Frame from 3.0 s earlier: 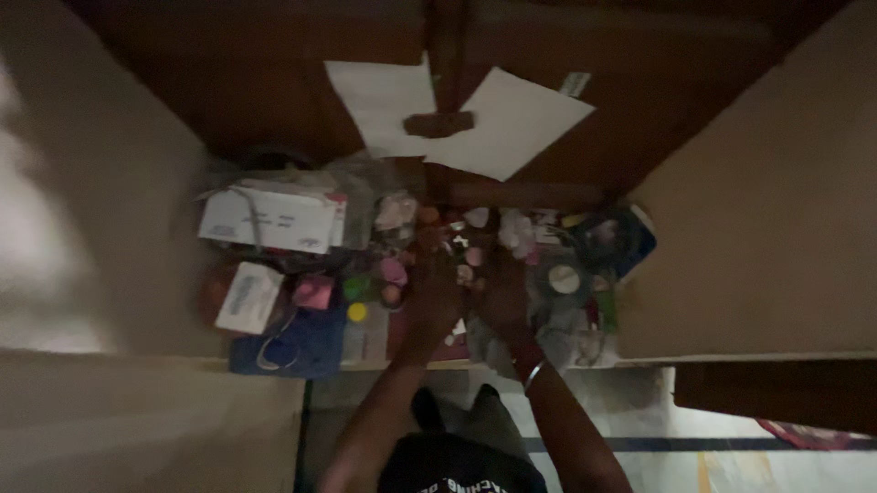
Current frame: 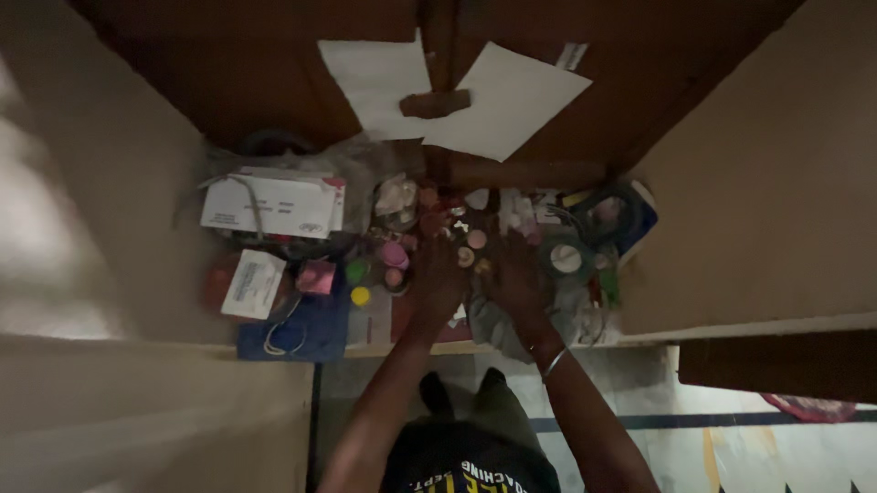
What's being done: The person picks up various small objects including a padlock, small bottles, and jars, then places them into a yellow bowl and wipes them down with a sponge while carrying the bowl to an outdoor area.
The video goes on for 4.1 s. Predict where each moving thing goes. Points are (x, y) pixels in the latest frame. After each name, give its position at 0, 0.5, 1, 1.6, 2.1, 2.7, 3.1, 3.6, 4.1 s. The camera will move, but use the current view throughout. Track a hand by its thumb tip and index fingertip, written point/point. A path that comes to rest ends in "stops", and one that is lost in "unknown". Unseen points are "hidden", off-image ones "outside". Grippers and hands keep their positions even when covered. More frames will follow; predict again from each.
long white carton: (458, 315) (458, 315) (458, 315) (507, 321) (516, 319) (478, 335) (448, 397) outside outside
grey cloth: (496, 326) (494, 315) (499, 312) (499, 317) (528, 317) (524, 312) (520, 321) (456, 441) outside
right hand: (479, 266)/(492, 223) (489, 309)/(495, 285) (488, 319)/(492, 287) (510, 307)/(508, 285) (539, 297)/(538, 274) (536, 294)/(539, 272) (539, 286)/(544, 270) (471, 426)/(445, 394) outside

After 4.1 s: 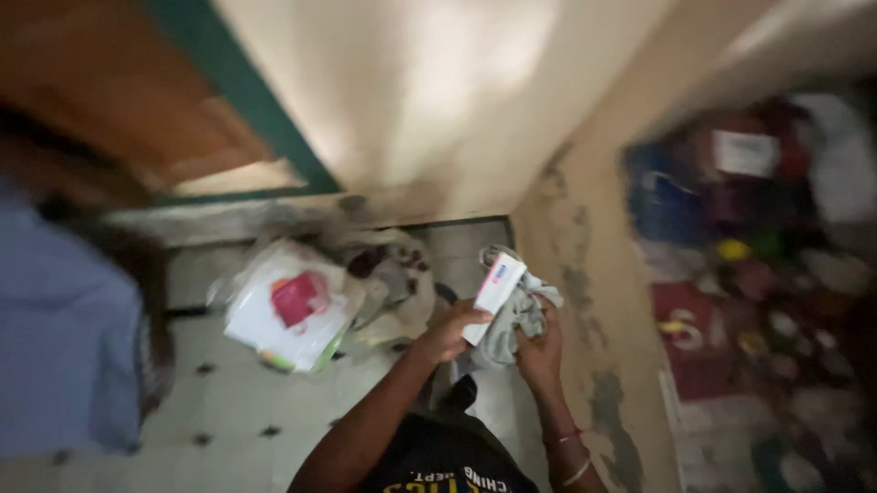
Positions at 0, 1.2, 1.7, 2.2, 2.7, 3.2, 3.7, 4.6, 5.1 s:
long white carton: (493, 297) (290, 311) (288, 307) (288, 307) hidden hidden hidden hidden hidden
grey cloth: (515, 318) (388, 381) (393, 374) (475, 351) (590, 371) (607, 402) (630, 409) (626, 420) (649, 388)
small jar with plain yellow lid: (673, 327) (673, 327) (673, 327) (673, 327) (673, 327) (673, 327) (676, 333) (717, 346) (733, 343)
left hand: (487, 315)/(499, 307) (299, 323)/(281, 319) (317, 328)/(296, 311) (428, 340)/(421, 319) (571, 352)/(569, 340) (660, 338)/(664, 326) (675, 344)/(699, 335) (708, 349)/(724, 339) (738, 360)/(744, 338)
right hand: (517, 329)/(531, 297) (376, 375)/(388, 356) (382, 368)/(391, 349) (478, 363)/(499, 337) (620, 396)/(659, 374) (654, 421)/(677, 408) (693, 429)/(711, 434) (712, 415)/(695, 428) (745, 373)/(767, 399)

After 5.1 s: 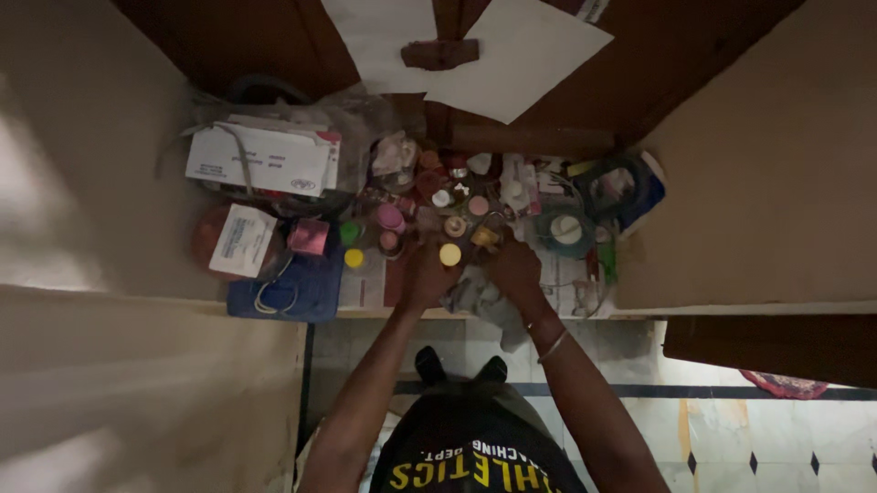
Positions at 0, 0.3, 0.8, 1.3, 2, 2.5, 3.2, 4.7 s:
small jar with plain yellow lid: (449, 255) (441, 242) (454, 237) (455, 238) (450, 257) (457, 268) (432, 301) (432, 476)
small jar with patterned gold lid: (455, 226) (455, 226) (455, 226) (455, 226) (462, 243) hidden hidden (433, 449)
brass padlock: (485, 237) (482, 236) (482, 240) (481, 241) (486, 240) (478, 255) (448, 269) (426, 420)
left hand: (465, 258)/(447, 242) (462, 242)/(441, 229) (473, 234)/(452, 222) (474, 231)/(451, 218) (471, 252)/(458, 240) (482, 267)/(485, 258) (451, 290)/(449, 275) (452, 450)/(438, 428)
right hand: (479, 249)/(504, 228) (478, 248)/(495, 234) (469, 256)/(498, 233) (470, 257)/(495, 236) (478, 254)/(496, 245) (472, 273)/(486, 252) (485, 297)/(482, 291) (435, 396)/(424, 403)

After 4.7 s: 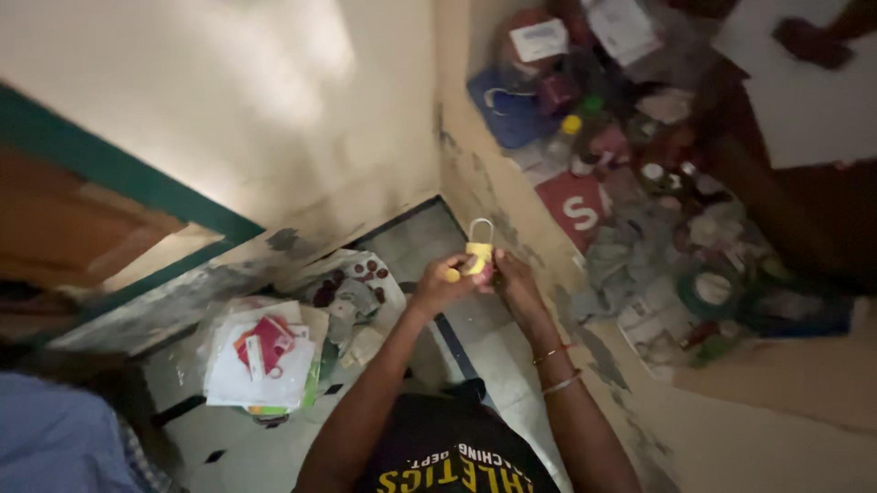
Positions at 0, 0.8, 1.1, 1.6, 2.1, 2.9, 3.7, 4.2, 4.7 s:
small jar with plain yellow lid: (449, 275) (246, 355) (217, 386) (137, 445) outside outside outside outside outside
small jar with patterned gold lid: (469, 264) (267, 331) (234, 365) (150, 420) outside outside (31, 491) stops
brass padlock: (480, 253) (294, 315) (258, 339) (170, 391) (53, 468) (1, 488) (68, 459) (38, 468) (38, 468)
left hand: (479, 276)/(482, 263) (285, 334)/(272, 325) (257, 369)/(240, 360) (178, 413)/(159, 410) outside/(43, 490) outside (65, 491)/outside outside (78, 492)/outside
right hand: (498, 253)/(484, 253) (308, 300)/(306, 310) (275, 335)/(274, 340) (186, 392)/(190, 393) (84, 470)/(90, 461) (34, 492)/(39, 488) (94, 452)/(88, 450) (78, 462)/(81, 446) outside/(38, 484)

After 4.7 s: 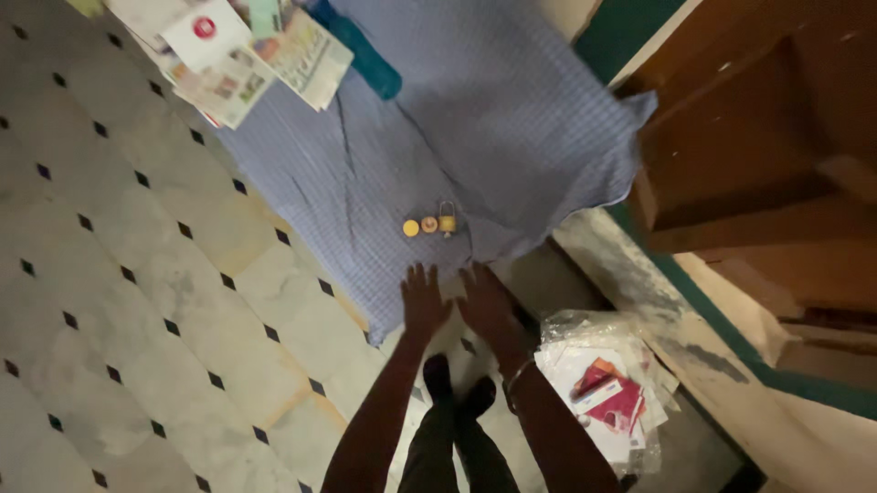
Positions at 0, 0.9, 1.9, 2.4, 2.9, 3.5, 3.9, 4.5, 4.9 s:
left hand: (455, 298)/(431, 265) outside outside outside outside outside outside outside outside
right hand: (460, 299)/(464, 268) outside outside outside outside outside outside outside outside

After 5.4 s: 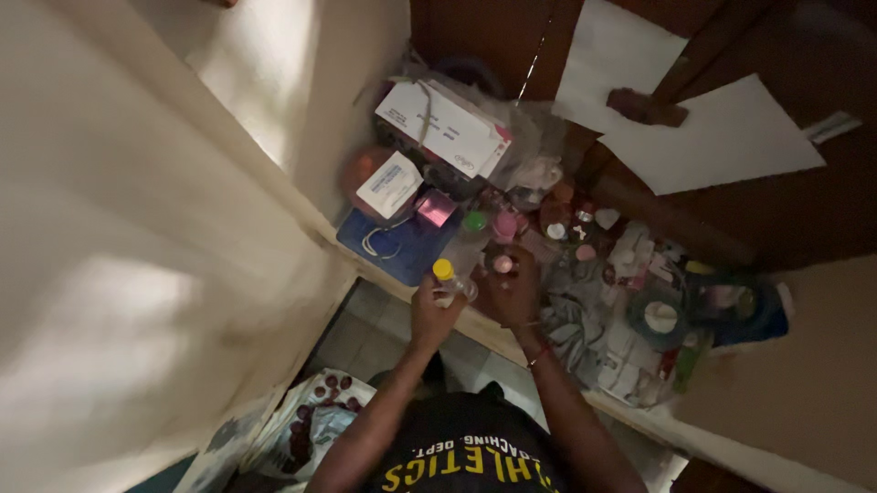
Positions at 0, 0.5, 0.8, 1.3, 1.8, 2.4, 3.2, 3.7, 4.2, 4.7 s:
clear bottle with yellow cap: (445, 278) (462, 293) (457, 310) (398, 388) outside outside outside outside outside outside
dark bottle with pink cap: (503, 267) (513, 277) (509, 285) (442, 345) outside outside outside outside outside outside
left hand: (465, 293)/(448, 275) (481, 309)/(462, 289) (476, 321)/(458, 308) (420, 388)/(395, 378) outside outside outside outside outside outside
right hand: (487, 271)/(508, 246) (501, 289)/(516, 260) (501, 303)/(512, 272) (434, 376)/(437, 341) outside outside outside outside outside outside

